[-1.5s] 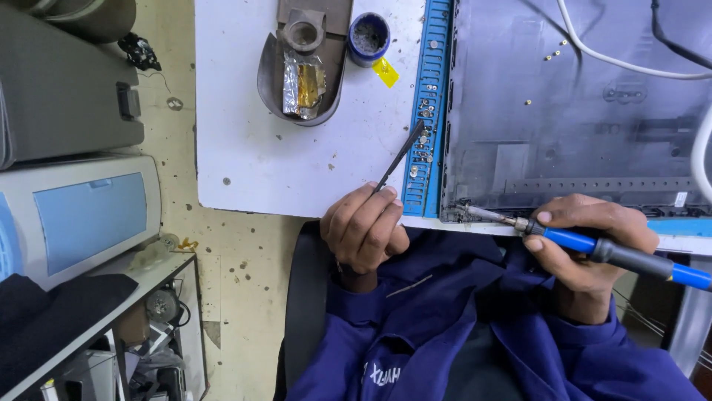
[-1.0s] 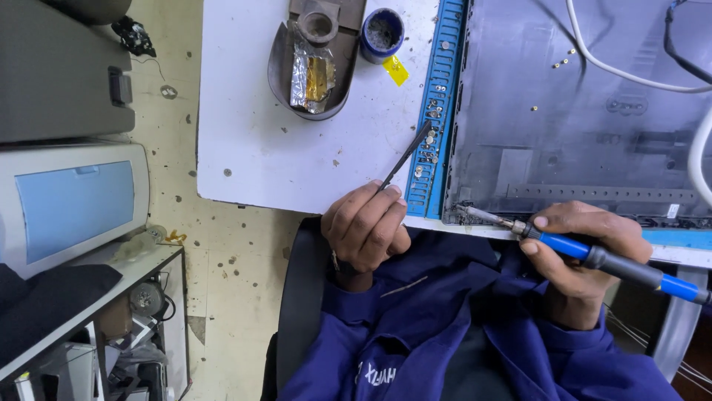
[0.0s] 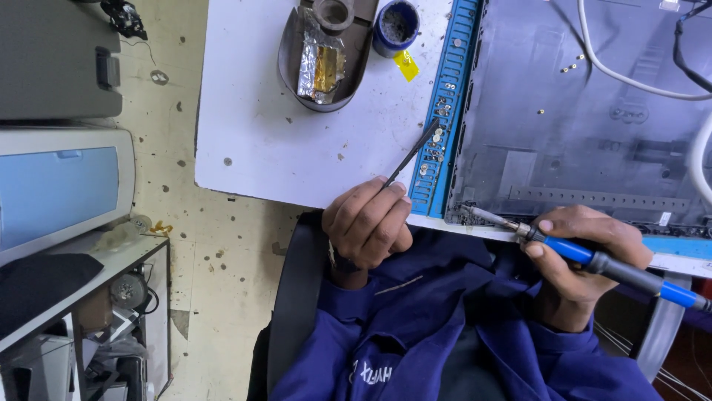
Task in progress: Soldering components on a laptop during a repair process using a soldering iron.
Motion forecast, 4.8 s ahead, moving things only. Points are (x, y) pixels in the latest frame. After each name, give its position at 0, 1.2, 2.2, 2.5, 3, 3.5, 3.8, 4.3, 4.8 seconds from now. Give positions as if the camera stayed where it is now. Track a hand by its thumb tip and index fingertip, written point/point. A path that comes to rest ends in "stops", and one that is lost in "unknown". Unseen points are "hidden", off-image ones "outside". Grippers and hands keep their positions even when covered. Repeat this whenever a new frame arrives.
blue soldering iron: (592, 260) (592, 262) (593, 263) (592, 262) (593, 262) (592, 260) (591, 260) (595, 260) (638, 267)
thin black plastic strip: (411, 154) (408, 157) (409, 158) (410, 159) (408, 158) (407, 158) (407, 159) (412, 158) (425, 150)
left hand: (389, 204)/(409, 199) (387, 205)/(407, 200) (388, 205)/(408, 201) (388, 204)/(408, 200) (387, 204)/(407, 200) (386, 204)/(406, 200) (387, 204)/(407, 200) (391, 204)/(412, 200) (395, 210)/(418, 217)
right hand: (530, 238)/(552, 230) (527, 241)/(548, 233) (529, 243)/(551, 232) (530, 244)/(553, 235) (530, 243)/(553, 234) (528, 243)/(550, 230) (528, 243)/(549, 232) (532, 244)/(554, 231) (571, 244)/(594, 234)

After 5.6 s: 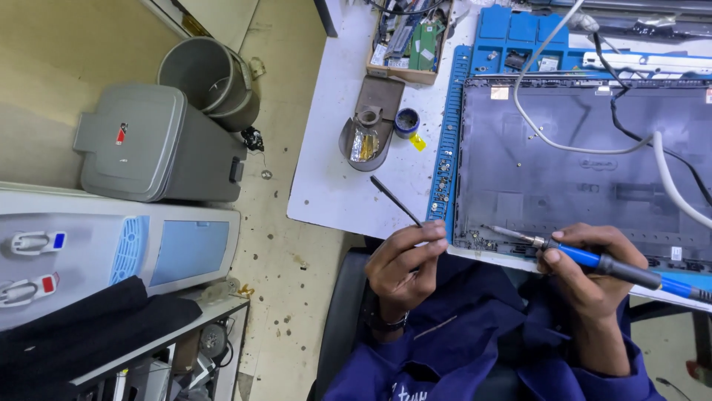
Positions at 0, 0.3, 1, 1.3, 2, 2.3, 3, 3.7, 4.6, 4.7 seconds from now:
blue soldering iron: (600, 263) (603, 260) (591, 260) (578, 260) (588, 258) (587, 256) (578, 256) (577, 256) (577, 258) (583, 260)
thin black plastic strip: (397, 203) (417, 238) (411, 220) (414, 223) (425, 204) (437, 197) (434, 200) stops
left hand: (441, 238)/(445, 244) (417, 258)/(410, 257) (431, 216)/(428, 214) (438, 219)/(426, 211) (443, 206)/(441, 201) (451, 204)/(450, 204) (447, 208)/(444, 201) (446, 215)/(441, 210) stops
right hand: (547, 248)/(560, 236) (551, 246)/(565, 235) (539, 248)/(555, 231) (522, 251)/(536, 238) (534, 249)/(549, 241) (534, 251)/(547, 241) (526, 247)/(540, 241) (528, 247)/(538, 240) (527, 252)/(539, 239) (535, 254)/(550, 243)

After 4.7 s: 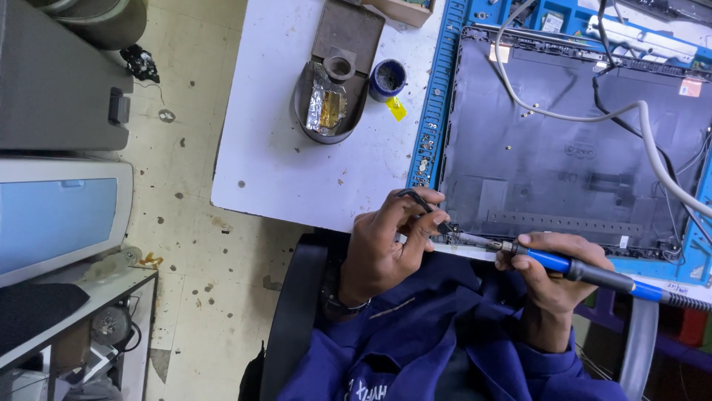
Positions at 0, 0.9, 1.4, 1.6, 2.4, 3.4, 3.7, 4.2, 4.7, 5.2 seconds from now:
blue soldering iron: (570, 267) (570, 269) (573, 271) (570, 272) (567, 275) (558, 279) (557, 279) (570, 282) (568, 278) (566, 277)
right hand: (519, 257)/(532, 244) (521, 259)/(526, 244) (523, 257)/(534, 245) (518, 257)/(532, 248) (515, 261)/(523, 243) (507, 267)/(519, 249) (507, 267)/(517, 249) (521, 267)/(528, 249) (517, 268)/(524, 248) (514, 270)/(521, 247)

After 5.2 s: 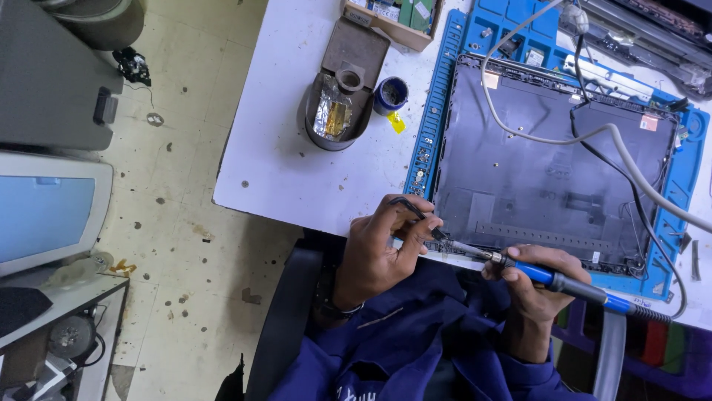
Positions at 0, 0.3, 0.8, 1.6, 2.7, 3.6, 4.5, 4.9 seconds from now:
thin black plastic strip: (419, 213) (419, 213) (418, 212) (412, 211) (411, 205) (426, 203) (426, 198) (426, 198)
left hand: (436, 225)/(427, 214) (433, 224)/(428, 214) (433, 224)/(429, 216) (430, 224)/(421, 211) (419, 217)/(432, 196) (429, 217)/(446, 191) stops
right hand: (506, 273)/(511, 252) (505, 271)/(511, 253) (504, 269)/(511, 252) (507, 269)/(514, 252) (510, 261)/(521, 250) (500, 261)/(511, 253) (495, 260)/(507, 254) (495, 258)/(507, 253)

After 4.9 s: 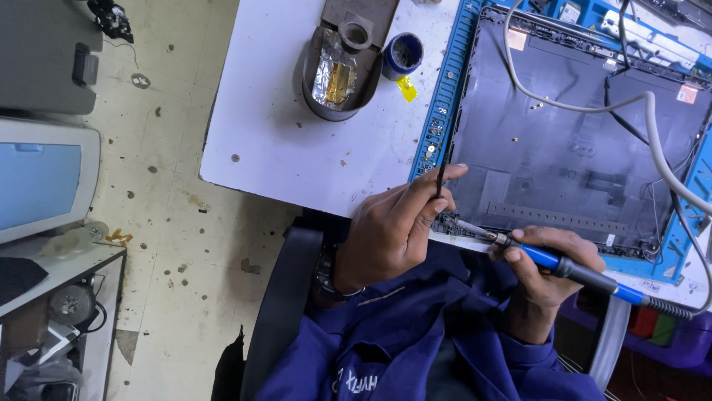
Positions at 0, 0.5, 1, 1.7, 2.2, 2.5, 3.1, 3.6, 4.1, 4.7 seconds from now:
right hand: (509, 243)/(522, 238) (514, 247)/(526, 231) (515, 247)/(520, 231) (515, 244)/(518, 231) (514, 248)/(520, 230) (516, 245)/(518, 232) (513, 252)/(537, 233) (507, 244)/(525, 232) (509, 245)/(531, 234) (506, 245)/(531, 231)

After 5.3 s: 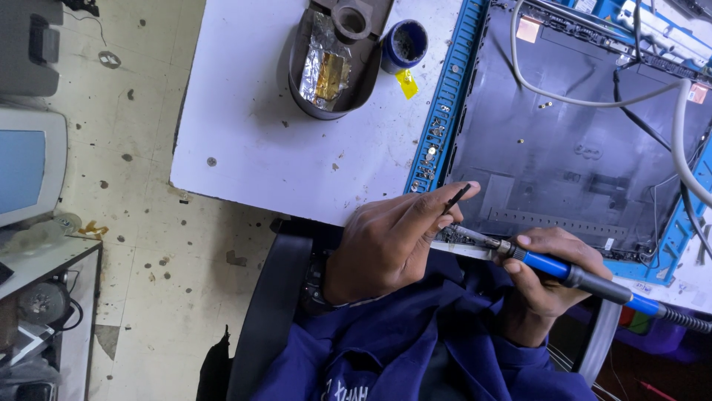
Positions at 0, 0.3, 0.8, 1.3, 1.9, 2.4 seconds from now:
right hand: (507, 259)/(538, 248) (508, 258)/(532, 246) (512, 259)/(532, 250) (518, 261)/(536, 247) (512, 259)/(536, 248) (508, 265)/(523, 249)

